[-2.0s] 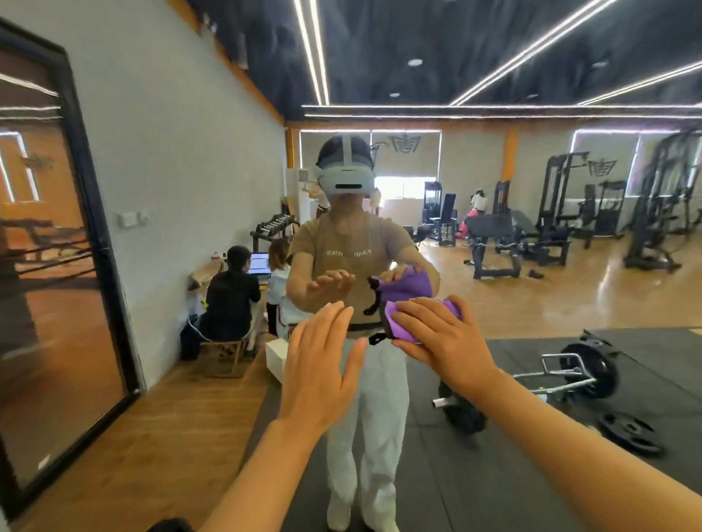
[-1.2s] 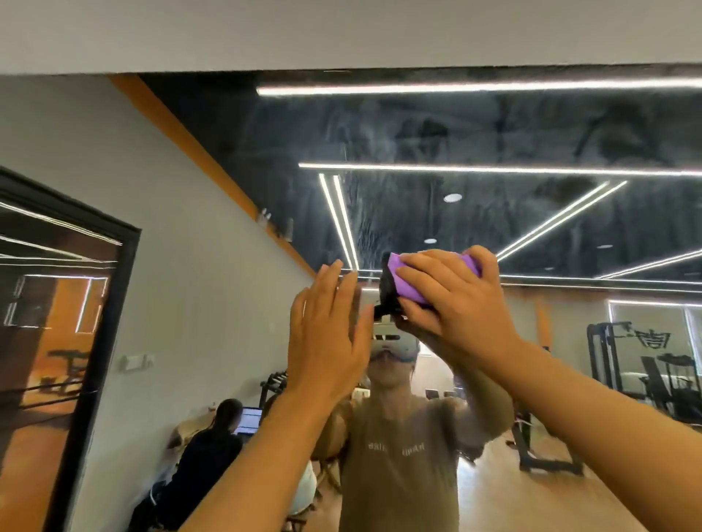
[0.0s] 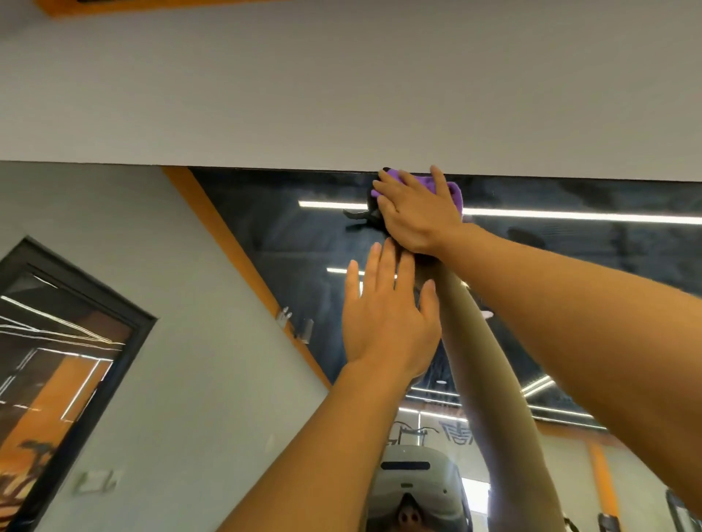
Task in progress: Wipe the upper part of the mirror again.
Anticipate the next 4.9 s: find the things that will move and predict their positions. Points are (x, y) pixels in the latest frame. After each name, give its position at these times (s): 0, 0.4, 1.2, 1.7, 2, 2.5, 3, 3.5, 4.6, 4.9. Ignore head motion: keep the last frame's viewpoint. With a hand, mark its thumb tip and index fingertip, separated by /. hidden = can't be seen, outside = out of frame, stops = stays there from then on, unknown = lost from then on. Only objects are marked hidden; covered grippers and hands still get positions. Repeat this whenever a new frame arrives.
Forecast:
purple and black cleaning cloth: (415, 197) (589, 212) (701, 213) (618, 211) (632, 208) outside outside outside outside outside
left hand: (431, 279)/(406, 236) (422, 278)/(404, 236) (521, 286)/(477, 242) (639, 303)/(580, 257) (653, 304)/(582, 255) (668, 296)/(616, 252) outside outside outside outside
right hand: (384, 195)/(378, 176) (566, 197)/(553, 202) (675, 198)/(657, 187) (583, 215)/(574, 201) (611, 205)/(589, 178) outside outside outside outside outside

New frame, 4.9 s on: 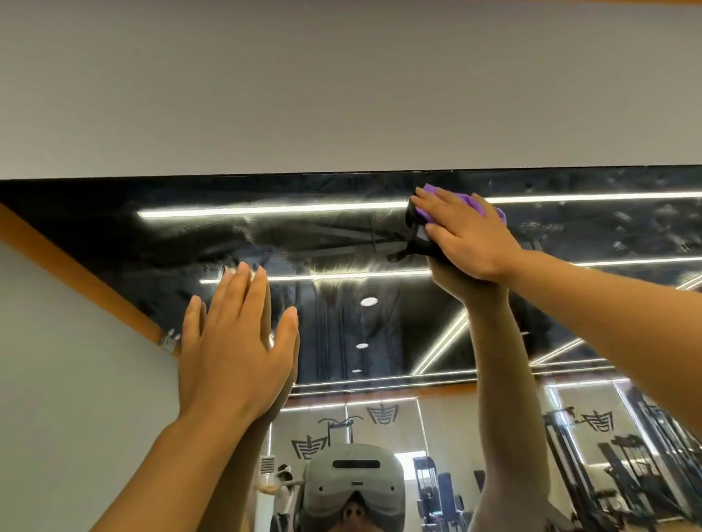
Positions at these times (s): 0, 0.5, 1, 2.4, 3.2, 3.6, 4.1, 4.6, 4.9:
purple and black cleaning cloth: (454, 219) (394, 358) (379, 306) (320, 209) (271, 225) (180, 389) (288, 220) (135, 395) (260, 224)
left hand: (291, 307)/(261, 261) (292, 326)/(259, 275) (282, 327)/(258, 273) (202, 359)/(197, 293) (126, 382)/(126, 309) (60, 411)/(73, 331) (62, 411)/(74, 342) (9, 412)/(4, 343) (18, 414)/(25, 345)
right hand: (427, 222)/(413, 195) (384, 378)/(338, 353) (354, 328)/(318, 290) (291, 209)/(283, 184) (234, 226)/(235, 197) (153, 430)/(122, 385) (255, 218)/(259, 189) (125, 423)/(81, 400) (227, 223)/(228, 196)

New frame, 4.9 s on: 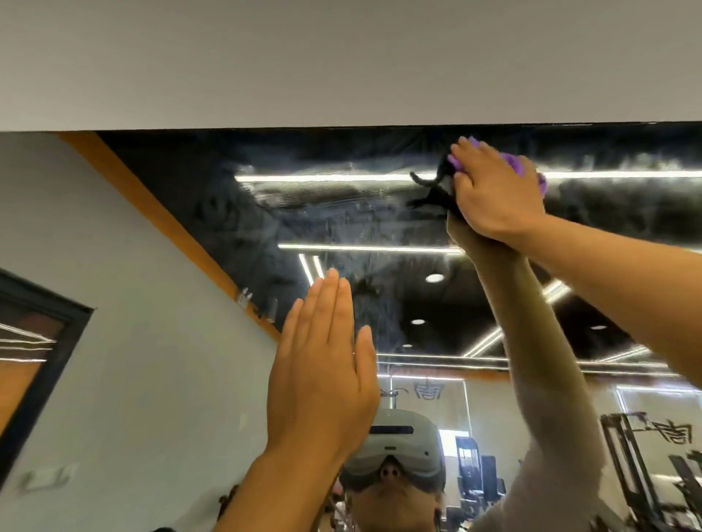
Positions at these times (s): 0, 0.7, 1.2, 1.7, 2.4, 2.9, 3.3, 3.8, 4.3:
purple and black cleaning cloth: (490, 176) (406, 265) (373, 277) (392, 206) (285, 287) (313, 182) (229, 263) (216, 228) (227, 219)
left hand: (367, 327)/(344, 270) (297, 348)/(272, 281) (251, 357)/(236, 290) (234, 364)/(223, 296) (175, 353)/(169, 293) (114, 354)/(144, 292) (138, 350)/(161, 301) (123, 347)/(131, 297) (117, 365)/(145, 322)
right hand: (459, 173)/(451, 146) (392, 279)/(353, 251) (342, 304)/(317, 261) (358, 207)/(347, 178) (266, 303)/(231, 276) (280, 185)/(274, 157) (212, 279)/(184, 259) (191, 237)/(165, 214) (197, 228)/(182, 203)

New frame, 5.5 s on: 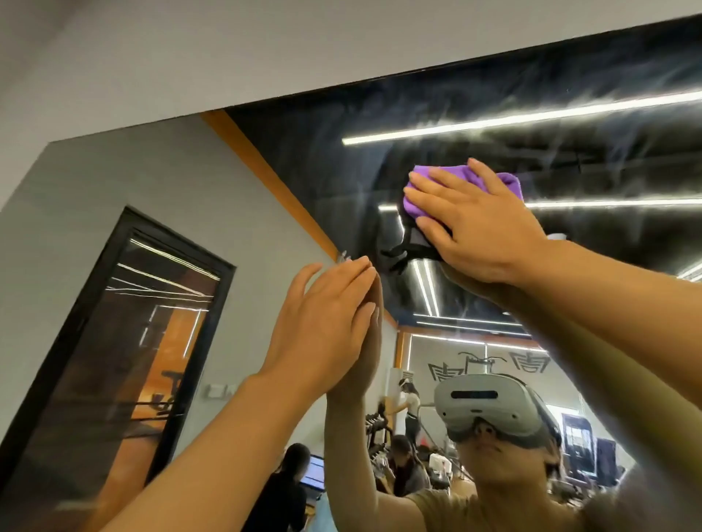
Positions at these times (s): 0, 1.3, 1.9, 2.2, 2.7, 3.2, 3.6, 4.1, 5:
purple and black cleaning cloth: (460, 205) (410, 369) (475, 287) (496, 451) (580, 232) (605, 467) (656, 199) outside outside
left hand: (371, 300)/(373, 270) (354, 300)/(357, 251) (382, 312)/(388, 268) (386, 319)/(385, 275) (432, 318)/(393, 263) (464, 356)/(437, 299) (565, 427)/(534, 355) (569, 433)/(530, 350) (667, 444)/(616, 377)
right hand: (423, 214)/(410, 188) (384, 397)/(359, 353) (434, 315)/(422, 267) (486, 494)/(435, 431) (531, 251)/(523, 208) (581, 498)/(522, 421) (614, 214)/(587, 174) outside/(623, 442) outside/(688, 251)

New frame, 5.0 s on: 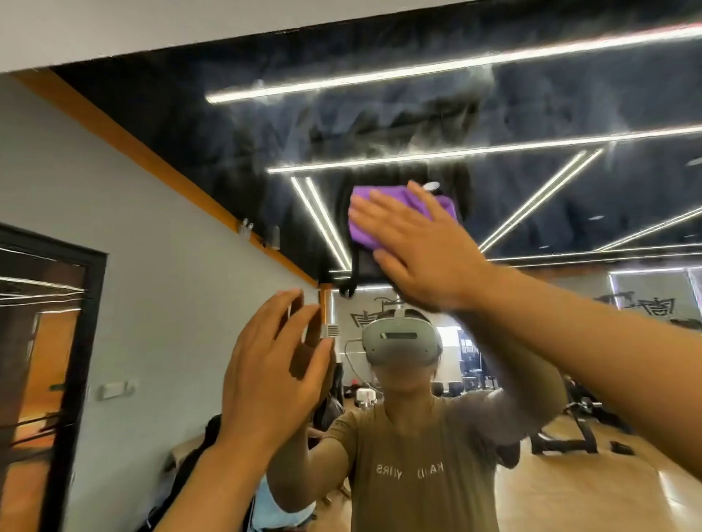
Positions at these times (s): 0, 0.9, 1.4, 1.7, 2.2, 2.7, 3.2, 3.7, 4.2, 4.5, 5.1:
purple and black cleaning cloth: (400, 225) (468, 177) (503, 263) (510, 135) (543, 383) (539, 216) (548, 429) (533, 302) (511, 475) (487, 438) (425, 449)
left hand: (326, 340)/(311, 303) (401, 338)/(359, 297) (452, 341)/(412, 285) (454, 338)/(412, 287) (455, 349)/(411, 290) (461, 370)/(422, 311) (447, 399)/(417, 339) (436, 444)/(413, 377) (420, 457)/(395, 390) (402, 456)/(375, 389) (357, 470)/(330, 398)
right hand: (375, 249)/(352, 209) (435, 202)/(418, 155) (483, 292)/(447, 251) (482, 150)/(462, 111) (519, 422)/(482, 362) (507, 237)/(485, 196) (514, 467)/(485, 402) (501, 334)/(477, 283) (478, 515)/(450, 448) (476, 475)/(431, 422) (397, 492)/(371, 428)

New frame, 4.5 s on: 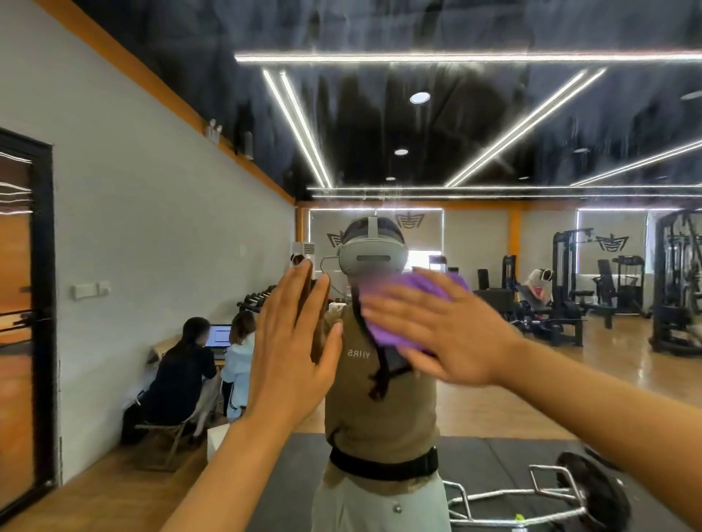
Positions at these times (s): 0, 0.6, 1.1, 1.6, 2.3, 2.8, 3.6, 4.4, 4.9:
purple and black cleaning cloth: (410, 313) (358, 319) (386, 153) (294, 328) (266, 218) (239, 241) (159, 313) (116, 260) (144, 269)
left hand: (337, 324)/(319, 271) (298, 333)/(278, 278) (274, 339)/(264, 285) (229, 351)/(217, 296) (192, 352)/(167, 290) (160, 346)/(117, 282) (72, 337)/(65, 292) (57, 335)/(50, 287) (62, 339)/(51, 292)
right hand: (397, 340)/(365, 299) (331, 350)/(313, 303) (350, 178)/(345, 126) (279, 354)/(248, 318) (236, 246)/(227, 196) (218, 270)/(198, 224) (148, 346)/(115, 307) (84, 290)/(76, 245) (109, 300)/(109, 249)

